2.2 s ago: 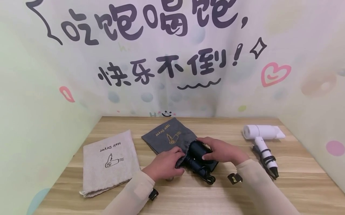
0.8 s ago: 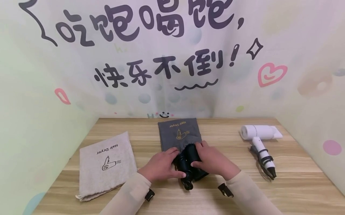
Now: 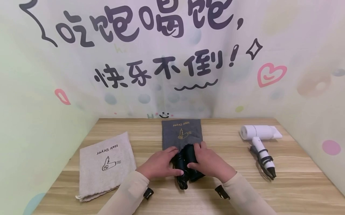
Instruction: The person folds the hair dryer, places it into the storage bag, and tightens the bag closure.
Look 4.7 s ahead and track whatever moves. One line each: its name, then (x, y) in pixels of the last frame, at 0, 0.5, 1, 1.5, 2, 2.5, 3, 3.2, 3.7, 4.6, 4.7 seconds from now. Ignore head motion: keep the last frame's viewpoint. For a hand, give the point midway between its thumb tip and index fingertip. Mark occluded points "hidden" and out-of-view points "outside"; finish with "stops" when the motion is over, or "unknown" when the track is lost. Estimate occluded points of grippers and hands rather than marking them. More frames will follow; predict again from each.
left hand: (180, 160) (178, 164) (174, 165) (173, 165) (174, 166) (177, 169) (176, 168) (177, 168) (178, 171) stops
right hand: (191, 156) (194, 151) (195, 151) (195, 154) (196, 158) (197, 160) stops

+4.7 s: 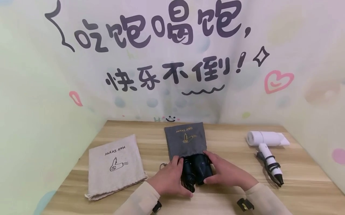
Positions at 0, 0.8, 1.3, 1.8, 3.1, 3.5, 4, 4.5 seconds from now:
black folded hair dryer: (196, 170) (193, 166) (193, 167) (193, 167) (192, 166) (192, 165) (193, 162) (192, 161)
left hand: (187, 175) (184, 172) (183, 172) (184, 172) (183, 173) (182, 171) (180, 169) (178, 167)
right hand: (202, 165) (202, 162) (202, 162) (203, 163) (202, 163) (202, 162) (202, 159) (201, 158)

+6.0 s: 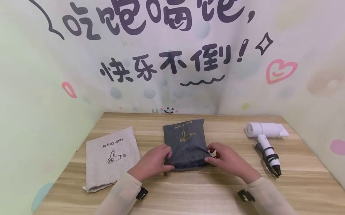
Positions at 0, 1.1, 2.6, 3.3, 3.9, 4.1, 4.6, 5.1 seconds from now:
left hand: (170, 164) (160, 170) (156, 169) (150, 158) (143, 156) (141, 156) (137, 154) (131, 154)
right hand: (205, 155) (214, 163) (226, 160) (229, 155) (233, 155) (234, 154) (238, 154) (243, 154)

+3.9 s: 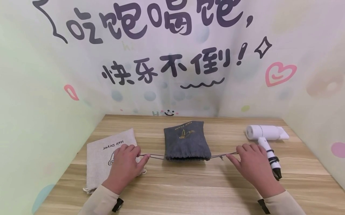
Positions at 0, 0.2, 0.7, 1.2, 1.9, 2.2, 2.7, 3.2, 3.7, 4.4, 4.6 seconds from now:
left hand: (143, 158) (141, 157) (137, 155) (131, 155) (124, 153) (123, 154) (127, 153) (134, 145) (138, 143) (130, 150) (127, 156)
right hand: (233, 157) (234, 156) (238, 156) (243, 156) (247, 158) (247, 157) (242, 155) (245, 148) (248, 146) (264, 144) (265, 144)

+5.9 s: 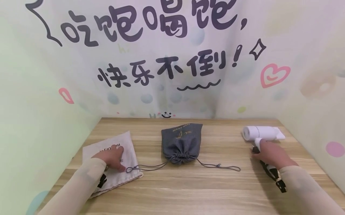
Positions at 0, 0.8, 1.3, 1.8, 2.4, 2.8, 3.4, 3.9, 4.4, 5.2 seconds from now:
white hair dryer: (261, 139) (261, 139) (261, 139) (260, 139) (257, 135) (252, 133) (241, 126) (237, 129) (233, 131) (226, 136)
right hand: (255, 154) (256, 153) (258, 155) (256, 154) (257, 149) (257, 146) (253, 140) (251, 143) (249, 145) (243, 148)

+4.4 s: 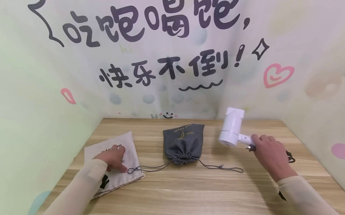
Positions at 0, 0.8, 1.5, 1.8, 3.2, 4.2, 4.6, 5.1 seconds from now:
white hair dryer: (237, 132) (229, 137) (221, 140) (217, 142) (203, 144) (190, 147) (188, 146) (186, 146)
left hand: (125, 162) (125, 162) (125, 164) (126, 164) (145, 148) (186, 156) (188, 154) (189, 154)
right hand: (252, 146) (246, 149) (238, 151) (236, 152) (224, 152) (211, 154) (206, 155) (206, 156)

